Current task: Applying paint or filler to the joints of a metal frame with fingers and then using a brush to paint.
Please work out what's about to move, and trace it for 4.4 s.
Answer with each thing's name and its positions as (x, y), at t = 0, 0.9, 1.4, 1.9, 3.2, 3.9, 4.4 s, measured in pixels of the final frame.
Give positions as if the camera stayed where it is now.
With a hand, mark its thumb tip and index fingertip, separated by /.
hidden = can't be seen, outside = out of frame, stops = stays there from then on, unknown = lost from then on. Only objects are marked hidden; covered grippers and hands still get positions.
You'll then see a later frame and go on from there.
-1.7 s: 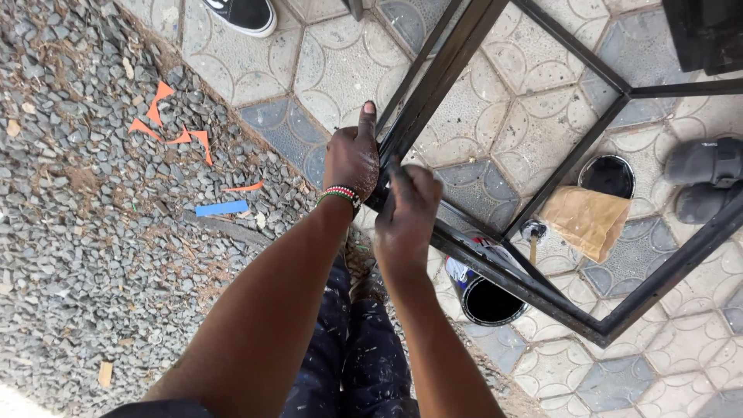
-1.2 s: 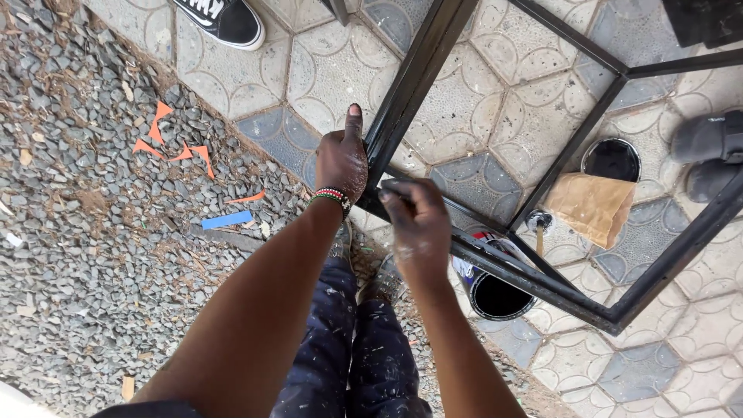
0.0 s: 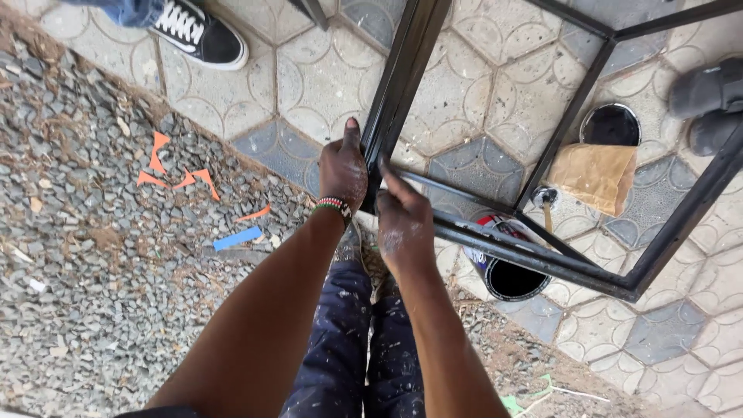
lump of dark putty: hidden (260, 192) (462, 204) (418, 200) (389, 182) hidden hidden
left hand: (351, 119)/(364, 158) (349, 162)/(352, 150) (346, 131)/(356, 130) (356, 150)/(367, 153) (364, 146)/(368, 170) (362, 148)/(371, 169) (358, 149)/(366, 170)
right hand: (381, 195)/(379, 164) (280, 190)/(271, 187) (464, 191)/(461, 192) (416, 202)/(416, 198) (383, 191)/(385, 180) (384, 174)/(391, 166) (393, 176)/(407, 164)

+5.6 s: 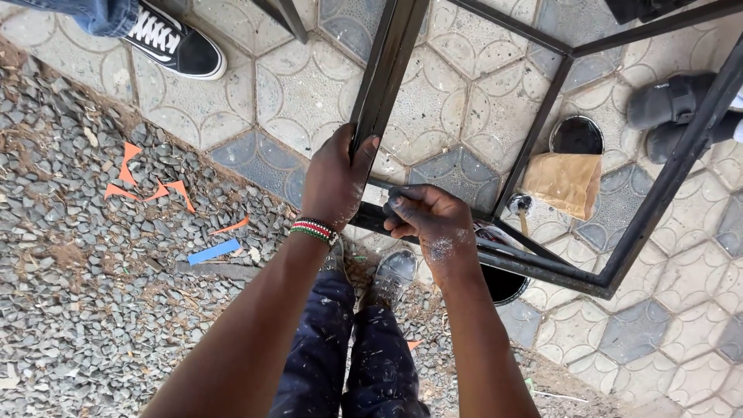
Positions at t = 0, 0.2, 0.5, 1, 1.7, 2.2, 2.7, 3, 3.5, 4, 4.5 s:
lump of dark putty: (392, 212) (393, 211) (429, 237) (508, 350) (531, 381) (600, 349) (674, 332) (686, 323) (612, 308) (492, 234) (626, 163)
left hand: (375, 139)/(358, 132) (366, 164)/(349, 136) (352, 219)/(332, 190) (446, 329)/(441, 344) (494, 398)/(487, 373) (574, 356)/(558, 369) (659, 346)/(653, 345) (636, 346)/(635, 350) (570, 314)/(564, 322) (421, 233)/(418, 240) (638, 118)/(600, 130)
right hand: (398, 200)/(395, 196) (398, 204)/(397, 200) (439, 233)/(434, 225) (516, 348)/(506, 337) (535, 387)/(526, 372) (610, 359)/(593, 342) (686, 333)/(674, 329) (695, 323)/(688, 317) (623, 308)/(612, 299) (505, 227)/(498, 216) (640, 162)/(632, 156)

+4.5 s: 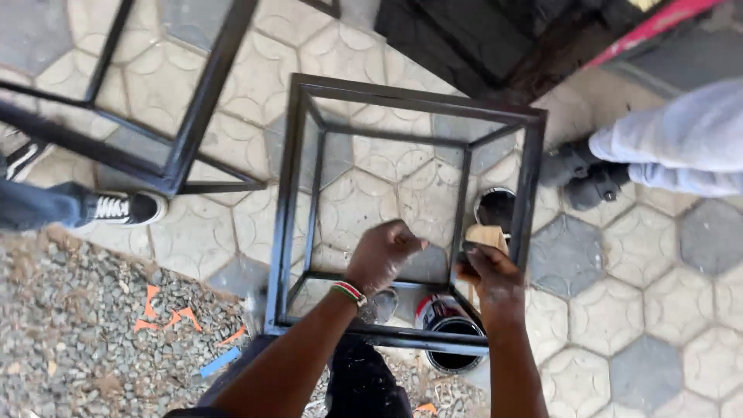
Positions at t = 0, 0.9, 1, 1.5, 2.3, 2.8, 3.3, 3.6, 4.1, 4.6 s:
lump of dark putty: (466, 254) hidden hidden hidden hidden (546, 135) hidden hidden hidden hidden
left hand: (425, 240)/(413, 247) (503, 108)/(501, 102) (493, 112)/(492, 108) (499, 113)/(486, 108) (542, 103)/(506, 113) (536, 96)/(507, 106) (536, 123)/(519, 113) (530, 122)/(519, 113) (518, 122)/(534, 101) (509, 130)/(532, 124)
right hand: (473, 253)/(470, 247) (521, 147)/(527, 143) (523, 136)/(531, 135) (522, 120)/(534, 118) (505, 127)/(503, 120) (546, 137)/(548, 137) (557, 137)/(559, 140) stops

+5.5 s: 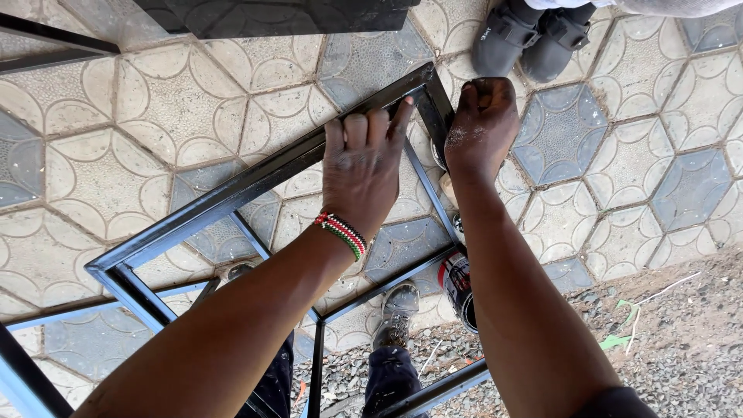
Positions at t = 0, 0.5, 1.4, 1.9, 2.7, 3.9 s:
left hand: (381, 151)/(406, 100) (363, 164)/(367, 121) (355, 74)/(336, 112) (350, 70)/(337, 114) (348, 68)/(317, 114) (345, 69)/(316, 115)
right hand: (472, 88)/(471, 87) (471, 85)/(470, 90) (416, 136)/(428, 120) (387, 119)/(390, 105) (386, 113)/(394, 121) (373, 136)/(408, 103)

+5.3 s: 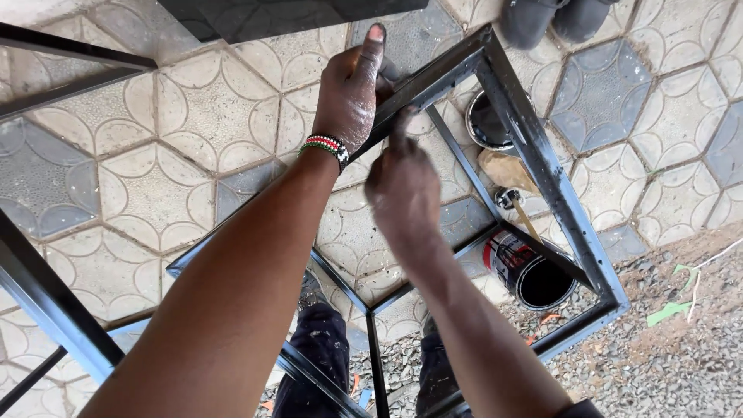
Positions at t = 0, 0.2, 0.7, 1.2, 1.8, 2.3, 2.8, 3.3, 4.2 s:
wooden stick: (525, 219) (525, 219) (525, 219) (525, 219) (525, 219) (525, 219) (435, 242) (427, 289) (440, 269)
small tin of dark filler: (507, 197) (507, 197) (507, 197) (512, 207) (464, 198) (428, 194) stops
left hand: (376, 32)/(395, 84) (382, 61)/(386, 83) (415, 271)/(416, 288) (476, 248)/(480, 236) (422, 284)/(429, 270) (412, 260)/(428, 250) (414, 264)/(414, 256) (436, 271)/(440, 267) (442, 271)/(443, 266)
right hand: (399, 168)/(407, 111) (354, 207)/(354, 163) (431, 265)/(430, 264) (497, 222)/(500, 216) (450, 227)/(451, 223) (441, 211)/(442, 191) (436, 241)/(437, 239) (446, 257)/(441, 235) (451, 247)/(447, 248)

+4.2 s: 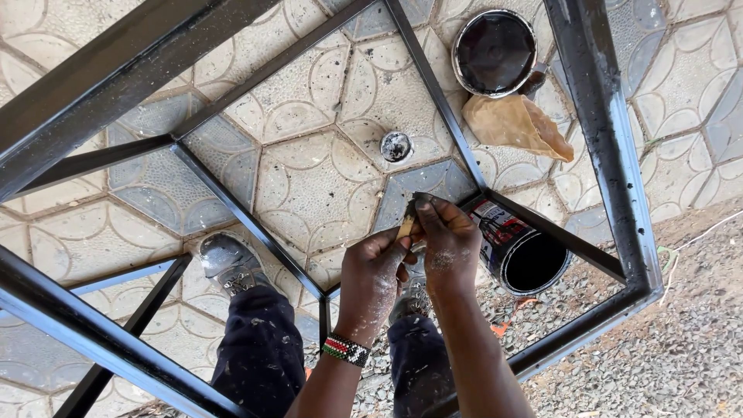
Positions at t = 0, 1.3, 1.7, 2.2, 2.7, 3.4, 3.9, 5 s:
wooden stick: (405, 230) (415, 182) (394, 166) (389, 143) (389, 145) (379, 161) (377, 164) (364, 144)
left hand: (408, 236)/(410, 232) (404, 225)/(393, 204) (398, 223)/(396, 207) (383, 213)/(392, 203) (363, 207)/(384, 193) (365, 209)/(387, 200) (366, 213)/(384, 204) (380, 199)/(397, 191)
right hand: (422, 205)/(415, 207) (414, 178)/(419, 172) (411, 158)/(409, 152) (411, 162)/(407, 141) (405, 157)/(408, 142) (401, 147)/(403, 133) (394, 153)/(397, 141) (420, 126)/(419, 123)

